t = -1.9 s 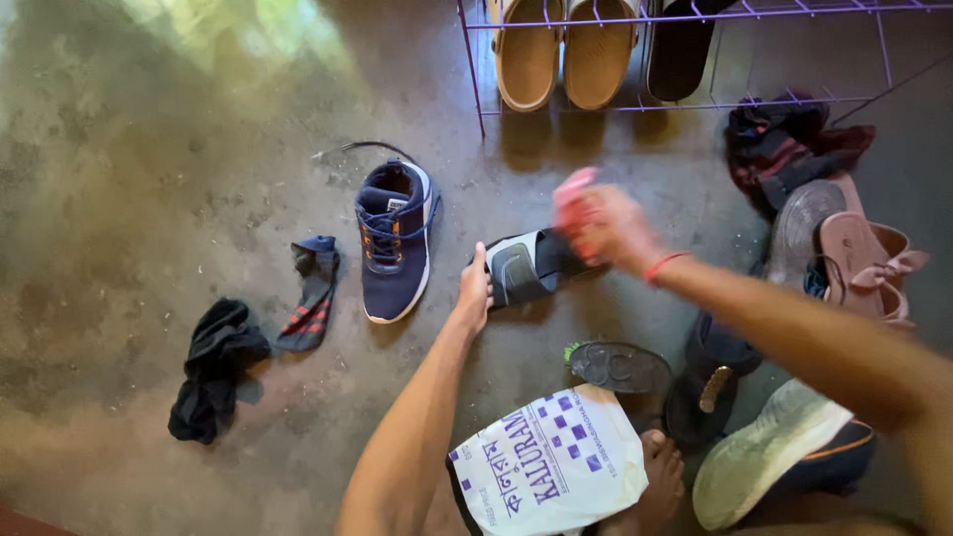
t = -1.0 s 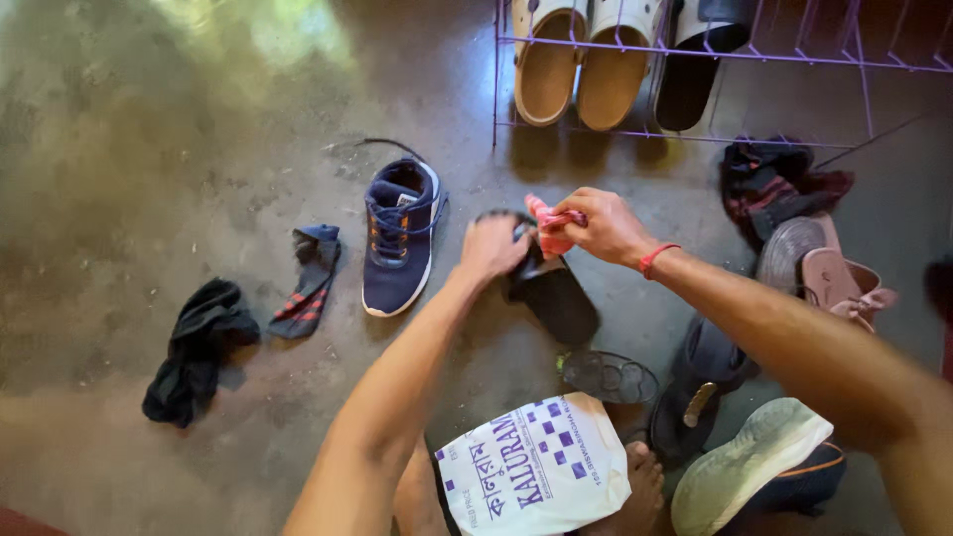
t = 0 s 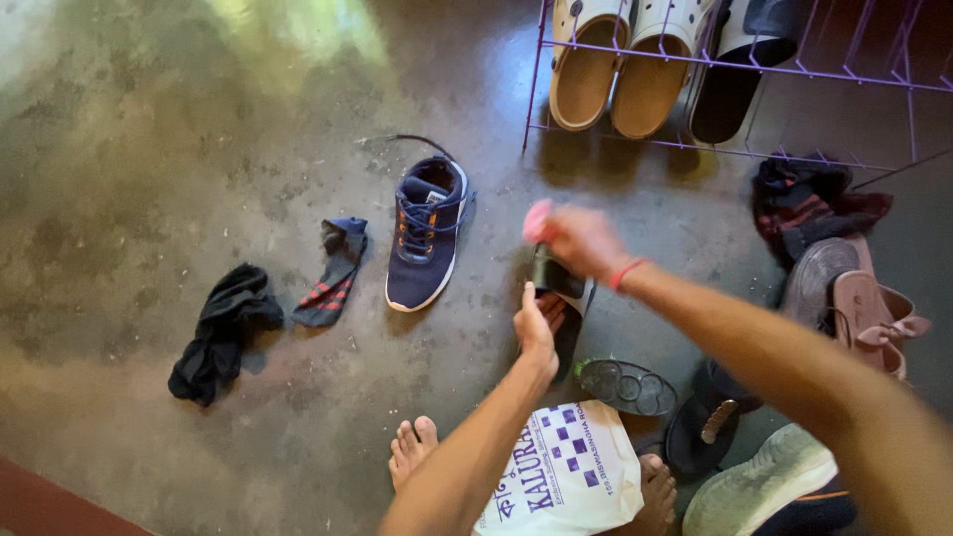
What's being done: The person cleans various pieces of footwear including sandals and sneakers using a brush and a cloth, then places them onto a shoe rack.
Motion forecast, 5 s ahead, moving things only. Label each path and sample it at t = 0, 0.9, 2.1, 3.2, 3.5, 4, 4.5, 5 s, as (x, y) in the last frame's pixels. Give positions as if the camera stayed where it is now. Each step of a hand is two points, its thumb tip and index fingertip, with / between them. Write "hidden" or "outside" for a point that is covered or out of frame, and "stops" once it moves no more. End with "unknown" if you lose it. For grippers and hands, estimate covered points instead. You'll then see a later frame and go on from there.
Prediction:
black and grey slide sandal: (560, 302) (534, 291) (610, 287) (743, 287) (757, 244) (822, 158) (854, 100) (882, 50)
black and grey slide sandal: (740, 65) (740, 65) (740, 65) (740, 65) (740, 65) (740, 65) (740, 65) (765, 1)
pink striped cloth: (538, 223) (569, 237) (656, 345) stops
left hand: (532, 282)/(552, 293) (547, 262)/(551, 261) (614, 281)/(599, 297) (688, 307)/(700, 219) (690, 258)/(705, 184) (760, 207)/(763, 129) (700, 168)/(700, 137) (737, 112)/(744, 43)
right hand: (552, 237)/(543, 232) (579, 262)/(574, 253) (628, 251)/(637, 268) (683, 241)/(718, 249) (702, 250)/(744, 196) (699, 260)/(768, 227) (758, 200)/(842, 176) (776, 170)/(869, 139)

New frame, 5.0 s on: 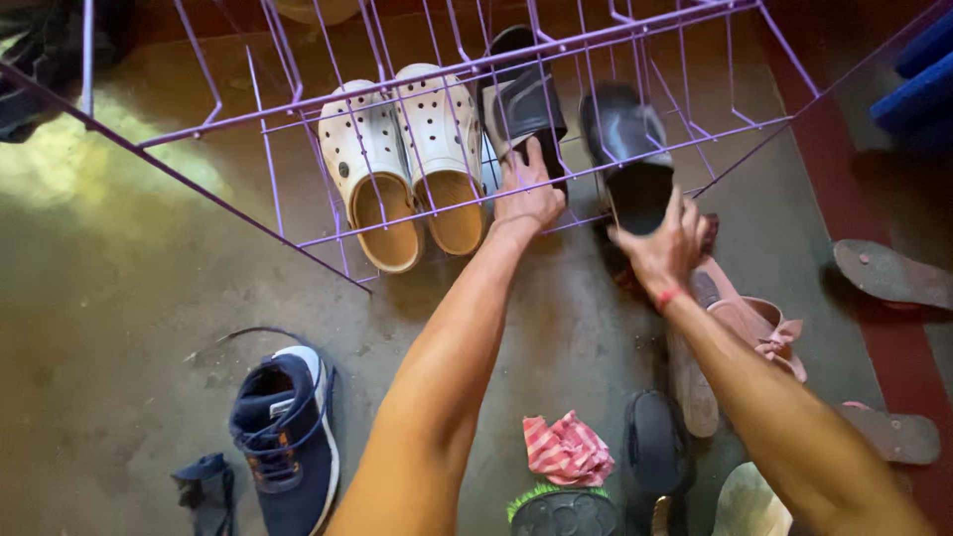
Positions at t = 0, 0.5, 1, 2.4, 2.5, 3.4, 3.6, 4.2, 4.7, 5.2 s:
black and grey slide sandal: (627, 153) (605, 102) (597, 128) (604, 120) stops
black and grey slide sandal: (524, 107) (530, 113) (523, 138) (535, 131) stops
pink striped cloth: (567, 450) (567, 450) (567, 450) (590, 456) (588, 447) (582, 419) stops
navy sneaker with white sole: (286, 441) (286, 441) (286, 441) (383, 434) (431, 404) (462, 391) (462, 396) (467, 399) (437, 358) (313, 404)
navy sneaker with white sole: (749, 503) (749, 503) (749, 503) (749, 503) (749, 503) (749, 503) (749, 503) (770, 491) (513, 375) (525, 370)
left hand: (554, 196)/(532, 137) (559, 221)/(562, 162) (584, 236)/(564, 183) (371, 383)/(346, 376) (391, 355)/(375, 361) (422, 373)/(407, 362) (431, 369)/(405, 356) (463, 384)/(444, 360) (442, 352)/(436, 333) (460, 443)/(458, 412)
right hand: (613, 237)/(676, 188) (595, 175)/(648, 136) (586, 228)/(617, 192) (595, 435)/(591, 422) (583, 425)/(582, 407) (630, 398)/(631, 371) (742, 430)/(773, 428) (799, 517)/(801, 512) (507, 424)/(506, 419) (490, 450)/(495, 424)

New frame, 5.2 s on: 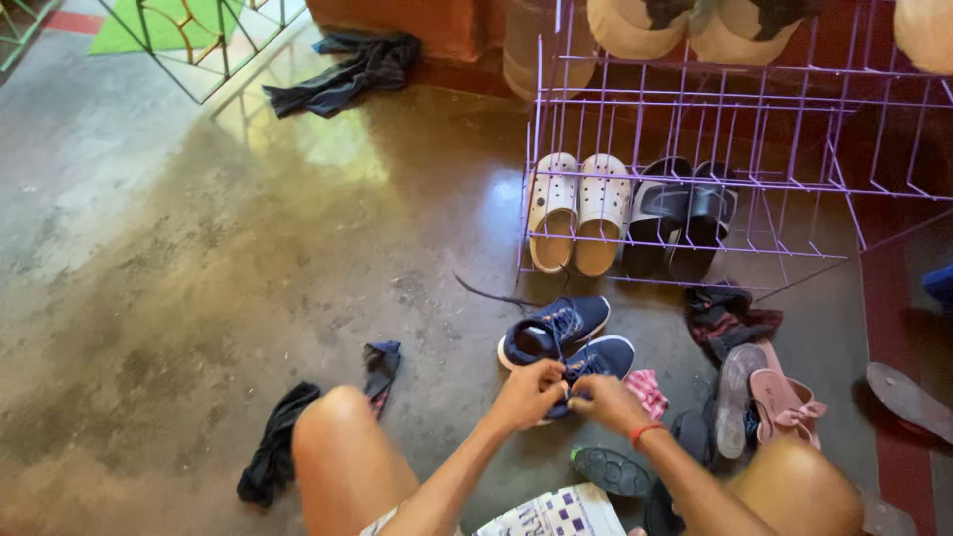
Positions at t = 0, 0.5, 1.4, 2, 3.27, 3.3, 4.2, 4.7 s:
pink striped cloth: (645, 393) (645, 393) (605, 394) (614, 361) (633, 387) stops
navy sneaker with white sole: (590, 371) (555, 389) (563, 370) (558, 366) (559, 306) (552, 308) (513, 336) (494, 326)
scrub brush with green bristles: (612, 471) (612, 471) (612, 471) (612, 471) (579, 277) (567, 279) (521, 319) (597, 259)
left hand: (562, 390)/(560, 373) (526, 377)/(502, 338) (531, 386)/(527, 368) (524, 374)/(517, 378) (526, 288)/(567, 298) (522, 289)/(563, 297) (534, 383)/(538, 373) (503, 375)/(495, 378)
right hand: (573, 406)/(576, 393) (566, 370)/(570, 353) (602, 371)/(611, 379) (618, 347)/(628, 355) (566, 299)/(590, 248) (556, 301)/(580, 249) (517, 340)/(516, 287) (578, 278)/(597, 244)

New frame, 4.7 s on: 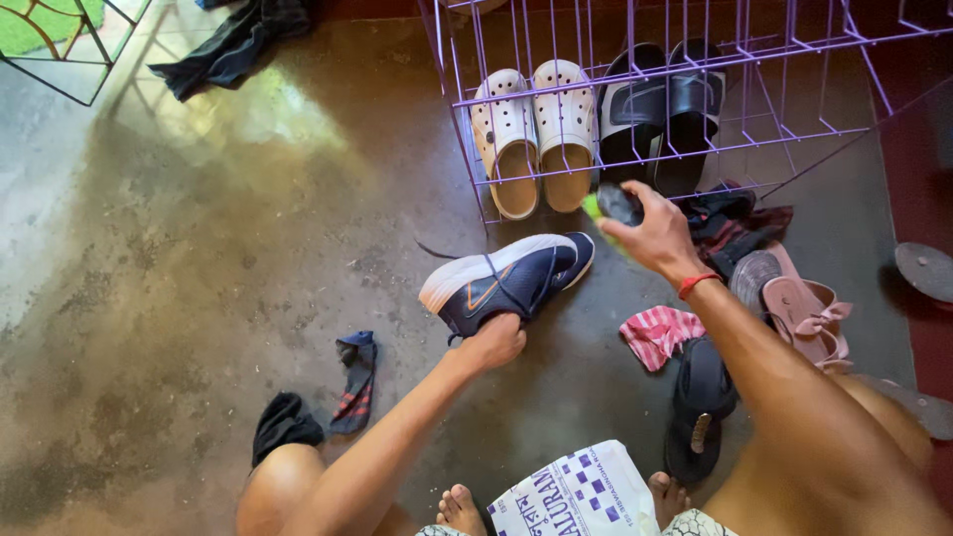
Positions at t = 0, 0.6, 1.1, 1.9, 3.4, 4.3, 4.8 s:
navy sneaker with white sole: (506, 283) (521, 282) (544, 261) (568, 276) (576, 253) (564, 293) (569, 292)
scrub brush with green bristles: (614, 205) (576, 218) (587, 222) (582, 273) (605, 214) (615, 256) (608, 241)
left hand: (519, 332)/(510, 335) (550, 313)/(543, 293) (510, 236)/(557, 238) (536, 258)/(579, 253) (562, 213)/(592, 217) (541, 234)/(594, 261) (555, 243)/(588, 254)
right hand: (595, 229)/(616, 190) (563, 236)/(585, 190) (578, 240)/(597, 195) (571, 290)/(606, 253) (594, 230)/(617, 190) (623, 278)/(607, 230) (609, 263)/(611, 213)

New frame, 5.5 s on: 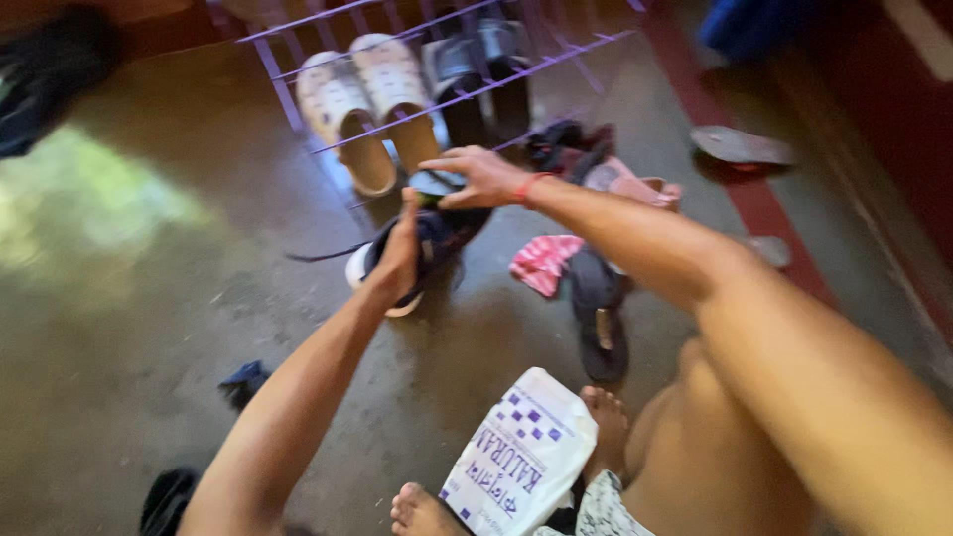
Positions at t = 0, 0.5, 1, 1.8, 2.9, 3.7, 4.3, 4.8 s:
navy sneaker with white sole: (433, 238) (429, 248) (433, 251) (476, 307) (462, 293) (462, 293) (470, 294) (455, 300)
scrub brush with green bristles: (433, 186) (446, 189) (444, 199) (463, 268) (460, 274) (486, 252) (504, 236) (452, 277)
left hand: (407, 195)/(442, 204) (386, 197)/(429, 207) (386, 204)/(416, 211) (433, 269)/(454, 283) (821, 185)/(787, 188) (485, 178)/(579, 197) (431, 277)/(425, 292) (413, 263)/(457, 271)
right hand: (445, 207)/(424, 165) (455, 210)/(431, 165) (458, 220)/(427, 176) (479, 286)/(455, 251) (464, 289)/(455, 263) (474, 276)/(465, 248) (498, 252)/(508, 220) (457, 297)/(455, 254)

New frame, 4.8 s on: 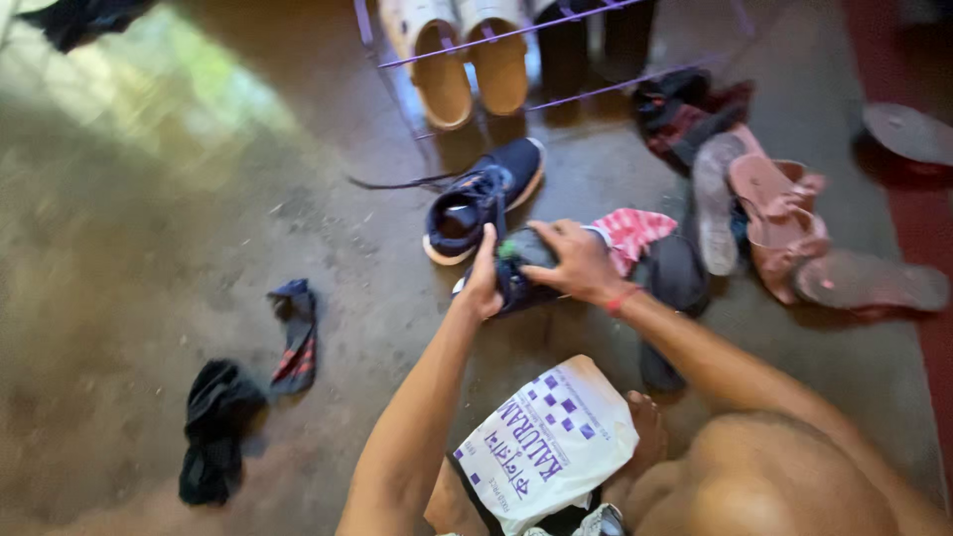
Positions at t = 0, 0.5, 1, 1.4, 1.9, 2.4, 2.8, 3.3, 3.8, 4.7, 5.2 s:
navy sneaker with white sole: (524, 274) (533, 265) (531, 262) (532, 258) (530, 255) (531, 252) (524, 256) (532, 255) (531, 259) (542, 252) (541, 252)
scrub brush with green bristles: (526, 249) (527, 236) (541, 232) (588, 205) (567, 216) (543, 237) (540, 210) (566, 204) (575, 223) (597, 198) (598, 198)
left hand: (485, 225)/(531, 241) (491, 224)/(537, 230) (493, 220)/(545, 233) (484, 218)/(539, 227) (482, 220)/(540, 229) (484, 220)/(532, 227) (485, 218)/(542, 223) (498, 221)/(546, 226) (523, 218)/(554, 234) (515, 208)/(562, 229) (522, 208)/(539, 237)
right hand: (527, 272)/(533, 223) (518, 257)/(541, 217) (525, 247)/(560, 215) (573, 229)/(606, 185) (554, 240)/(592, 188) (529, 261)/(557, 214) (524, 229)/(557, 190) (552, 221)/(590, 179) (560, 242)/(592, 205) (579, 217)/(612, 182) (583, 220)/(619, 173)

